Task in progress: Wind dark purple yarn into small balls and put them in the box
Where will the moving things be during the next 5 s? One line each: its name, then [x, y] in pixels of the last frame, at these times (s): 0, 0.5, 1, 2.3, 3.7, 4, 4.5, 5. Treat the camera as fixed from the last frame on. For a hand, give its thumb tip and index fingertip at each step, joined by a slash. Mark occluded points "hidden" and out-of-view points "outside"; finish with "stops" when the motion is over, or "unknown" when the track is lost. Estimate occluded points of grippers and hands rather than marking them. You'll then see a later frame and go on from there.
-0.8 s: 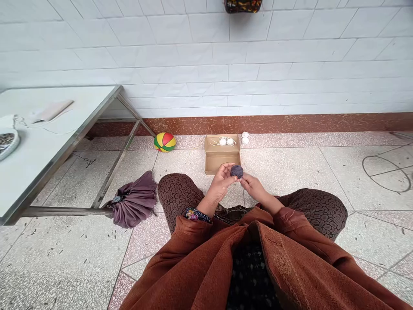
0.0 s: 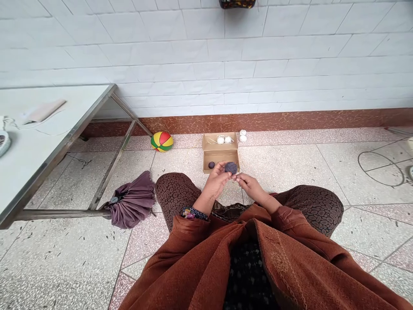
dark purple yarn ball: [231, 168] [239, 178] [227, 169] [238, 174] [242, 180] [239, 177] [232, 171] [241, 180]
left hand: [232, 173]/[229, 164] [241, 185]/[239, 170] [233, 175]/[226, 165] [241, 181]/[237, 168] [245, 187]/[243, 171] [240, 182]/[243, 169] [234, 174]/[232, 165] [243, 186]/[241, 177]
right hand: [236, 179]/[235, 183] [241, 167]/[241, 170] [236, 189]/[235, 191] [241, 178]/[242, 183] [242, 171]/[241, 174] [243, 175]/[242, 178] [241, 184]/[239, 186] [242, 171]/[242, 173]

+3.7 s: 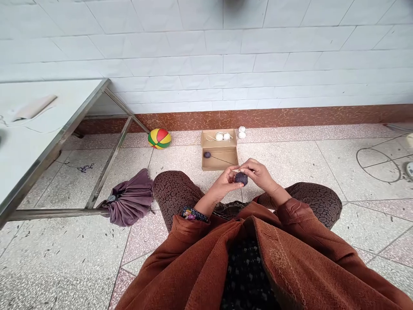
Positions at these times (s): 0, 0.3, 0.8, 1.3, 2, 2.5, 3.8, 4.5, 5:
dark purple yarn ball: [241, 178] [238, 175] [231, 169] [240, 179] [232, 175] [230, 175] [230, 162] [230, 164] [239, 172]
left hand: [244, 186]/[242, 169] [239, 181]/[242, 167] [233, 173]/[231, 163] [242, 184]/[239, 175] [237, 182]/[232, 172] [232, 179]/[231, 171] [237, 169]/[233, 159] [231, 167]/[230, 161] [240, 176]/[240, 162]
right hand: [241, 169]/[240, 172] [242, 173]/[241, 176] [239, 183]/[238, 185] [241, 169]/[241, 172] [239, 178]/[238, 181] [237, 180]/[237, 185] [235, 170]/[233, 172] [238, 170]/[236, 173] [240, 162]/[241, 166]

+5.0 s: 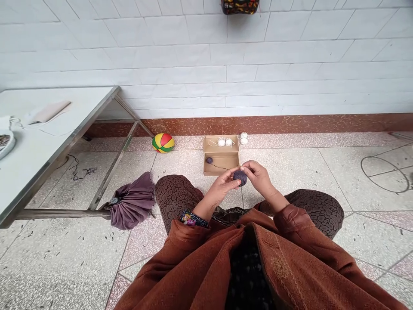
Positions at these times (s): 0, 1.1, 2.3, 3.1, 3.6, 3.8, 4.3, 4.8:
dark purple yarn ball: [240, 177] [241, 181] [235, 177] [239, 183] [233, 180] [242, 188] [231, 180] [234, 183]
left hand: [241, 181]/[241, 168] [240, 183]/[242, 173] [234, 180]/[238, 173] [240, 186]/[243, 178] [238, 185]/[236, 175] [243, 192]/[243, 176] [233, 182]/[231, 176] [240, 191]/[237, 179]
right hand: [242, 167]/[242, 171] [245, 173]/[243, 178] [236, 188]/[237, 188] [239, 182]/[236, 186] [241, 187]/[237, 189] [244, 176]/[243, 180] [236, 191]/[234, 195] [239, 187]/[241, 189]

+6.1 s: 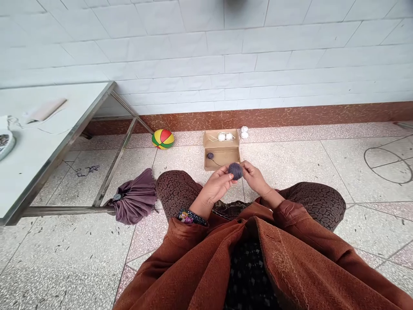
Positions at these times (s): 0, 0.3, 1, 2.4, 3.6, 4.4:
dark purple yarn ball: [236, 171] [226, 165] [231, 168] [228, 167] [235, 158] [238, 162]
left hand: [235, 176]/[236, 166] [229, 169]/[226, 162] [232, 171]/[231, 165] [232, 168]/[227, 164] [232, 157]/[232, 151] [237, 163]/[235, 152]
right hand: [239, 168]/[238, 172] [230, 185]/[230, 187] [233, 174]/[233, 177] [234, 181]/[232, 182] [234, 151]/[234, 154] [236, 152]/[236, 155]

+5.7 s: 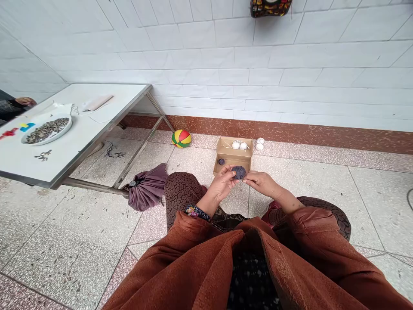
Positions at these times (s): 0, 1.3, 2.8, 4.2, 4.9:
dark purple yarn ball: [239, 173] [245, 184] [235, 176] [245, 189] [235, 180]
left hand: [237, 172]/[235, 167] [244, 186]/[244, 172] [234, 177]/[233, 168] [244, 190]/[245, 175] [237, 183]/[235, 173]

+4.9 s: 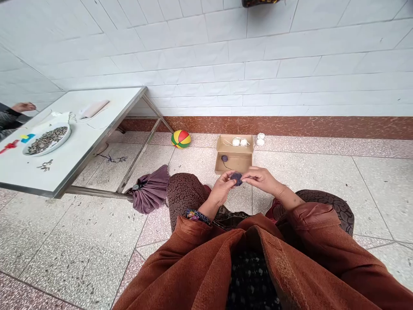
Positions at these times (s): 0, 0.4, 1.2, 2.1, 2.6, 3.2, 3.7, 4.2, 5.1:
dark purple yarn ball: [236, 178] [240, 179] [242, 179] [232, 175] [244, 181] [232, 177] [231, 174] [236, 171] [228, 162]
left hand: [238, 181]/[236, 171] [236, 179]/[240, 170] [240, 181]/[240, 168] [238, 178]/[234, 170] [244, 184]/[241, 174] [240, 183]/[237, 176] [234, 176]/[232, 170] [240, 176]/[238, 162] [235, 167]/[231, 161]
right hand: [243, 180]/[241, 181] [244, 174]/[243, 178] [241, 170]/[241, 173] [238, 183]/[237, 185] [240, 171]/[241, 173] [237, 187]/[236, 189] [238, 177]/[237, 179] [232, 163]/[233, 164] [231, 163]/[231, 164]

